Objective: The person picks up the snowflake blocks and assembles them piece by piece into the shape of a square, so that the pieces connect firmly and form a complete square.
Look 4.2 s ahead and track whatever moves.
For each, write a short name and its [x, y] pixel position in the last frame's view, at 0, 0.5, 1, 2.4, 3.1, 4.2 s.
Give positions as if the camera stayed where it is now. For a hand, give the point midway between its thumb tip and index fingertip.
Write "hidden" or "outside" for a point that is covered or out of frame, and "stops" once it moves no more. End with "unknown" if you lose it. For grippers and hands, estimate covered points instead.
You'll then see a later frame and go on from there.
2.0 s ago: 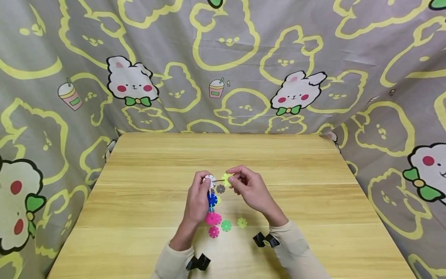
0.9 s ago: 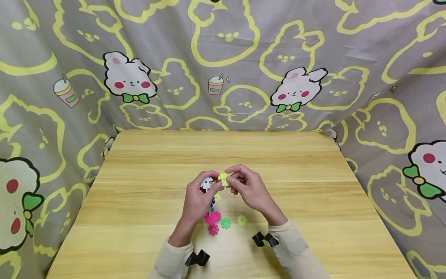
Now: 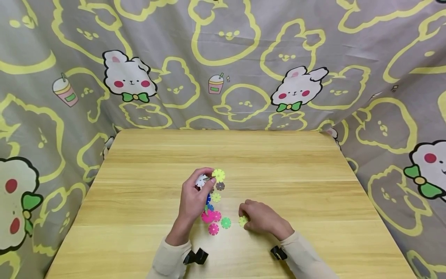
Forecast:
yellow snowflake block: [243, 222] [240, 183] [237, 174] [234, 174] [232, 173] [225, 170]
right hand: [245, 223] [236, 189] [233, 177] [235, 178] [232, 177] [223, 213]

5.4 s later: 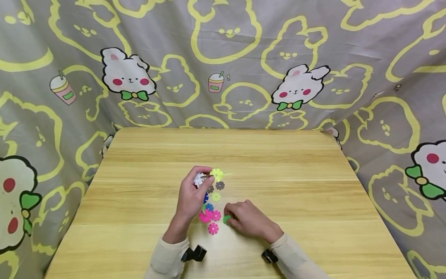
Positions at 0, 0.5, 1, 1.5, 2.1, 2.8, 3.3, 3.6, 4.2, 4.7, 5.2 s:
yellow snowflake block: [226, 174] [226, 174] [229, 176] [231, 177] [232, 178] [229, 177] [228, 178] [228, 178] [225, 178] [218, 175] [217, 169]
green snowflake block: [226, 219] [242, 181] [241, 176] [242, 178] [241, 179] [236, 177] [236, 179] [236, 179] [233, 177] [226, 172] [225, 165]
left hand: [213, 175] [213, 175] [216, 176] [217, 177] [221, 178] [221, 178] [218, 176] [219, 177] [217, 177] [208, 175] [204, 169]
right hand: [226, 220] [240, 181] [241, 173] [241, 174] [239, 176] [236, 174] [235, 175] [235, 176] [234, 172] [232, 183] [227, 186]

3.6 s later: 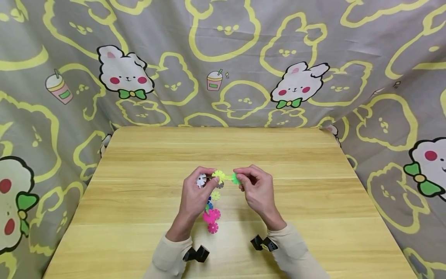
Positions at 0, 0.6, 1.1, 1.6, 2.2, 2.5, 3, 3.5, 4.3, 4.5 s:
multicolored snowflake block assembly: [210, 199] [207, 198] [199, 196] [199, 194] [205, 187] [210, 189] [211, 197] stops
yellow snowflake block: [227, 177] [225, 177] [217, 174] [216, 168] [215, 158] [201, 159] [194, 171] [188, 172] stops
green snowflake block: [236, 179] [233, 178] [227, 173] [225, 165] [222, 153] [204, 150] [195, 163] [188, 163] stops
left hand: [218, 176] [216, 176] [208, 174] [203, 169] [199, 165] [193, 165] [192, 160] [186, 164] stops
right hand: [234, 175] [233, 172] [232, 182] [226, 186] [219, 199] [227, 192] [227, 193] [232, 184] [216, 219] [215, 219]

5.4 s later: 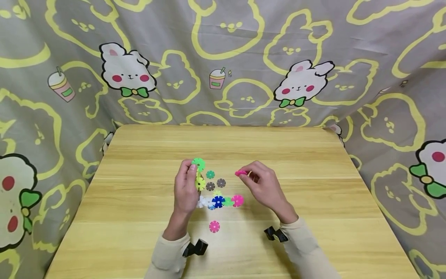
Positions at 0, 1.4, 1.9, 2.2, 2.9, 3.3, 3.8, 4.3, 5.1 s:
green snowflake block: [199, 165] [211, 168] [210, 168] [199, 164] [195, 162] [196, 162] [196, 163] [198, 163] [202, 164]
pink snowflake block: [241, 173] [216, 170] [217, 170] [210, 166] [204, 165] [206, 165] [206, 167] [208, 168] [212, 168]
light blue snowflake block: [211, 207] [211, 207] [211, 207] [211, 207] [211, 207] [211, 207] [213, 207] [234, 180] [241, 162]
left hand: [197, 166] [209, 168] [208, 168] [198, 167] [191, 166] [194, 166] [194, 166] [196, 167] [199, 167]
right hand: [238, 177] [219, 172] [219, 172] [233, 162] [215, 199] [213, 207] [214, 210] [230, 182] [240, 162]

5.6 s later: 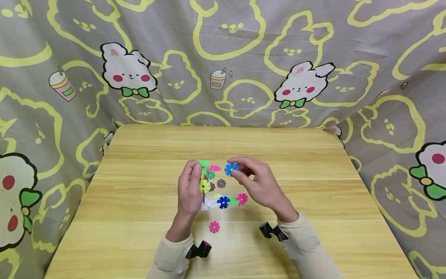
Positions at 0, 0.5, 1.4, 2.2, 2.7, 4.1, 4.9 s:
green snowflake block: [203, 164] [206, 165] [210, 169] [206, 171] [204, 177] [191, 176] [193, 176]
pink snowflake block: [215, 168] [217, 169] [219, 173] [218, 173] [215, 176] [202, 173] [204, 173]
light blue snowflake block: [232, 170] [228, 172] [229, 173] [227, 171] [224, 172] [211, 169] [213, 169]
pink snowflake block: [214, 227] [214, 227] [214, 227] [214, 227] [214, 227] [214, 228] [230, 193]
left hand: [201, 169] [203, 169] [210, 172] [214, 168] [221, 173] [208, 170] [210, 170]
right hand: [229, 168] [226, 170] [228, 171] [226, 170] [226, 171] [212, 231] [225, 210]

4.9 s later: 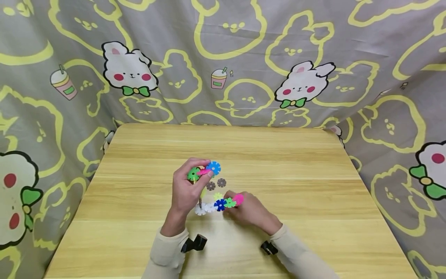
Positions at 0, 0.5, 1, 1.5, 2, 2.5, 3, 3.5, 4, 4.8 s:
multicolored snowflake block assembly: [219, 205] [219, 203] [219, 206] [222, 210] [226, 214] [222, 213] [218, 208] stops
green snowflake block: [194, 174] [195, 171] [197, 172] [201, 173] [204, 174] [201, 175] [193, 173] stops
light blue snowflake block: [214, 168] [215, 166] [217, 167] [221, 169] [223, 172] [220, 174] [212, 169] stops
pink snowflake block: [230, 192] [243, 164] [236, 165] [231, 169] [232, 173] [229, 174] [223, 169] stops
yellow snowflake block: [218, 196] [218, 196] [218, 196] [218, 196] [218, 196] [218, 196] [218, 196] [218, 196] [220, 198] [238, 168]
left hand: [211, 169] [213, 167] [215, 167] [219, 169] [222, 171] [219, 173] [210, 170] stops
right hand: [226, 209] [242, 165] [235, 168] [232, 174] [238, 174] [230, 176] [221, 187] [218, 201] [219, 202] [240, 169]

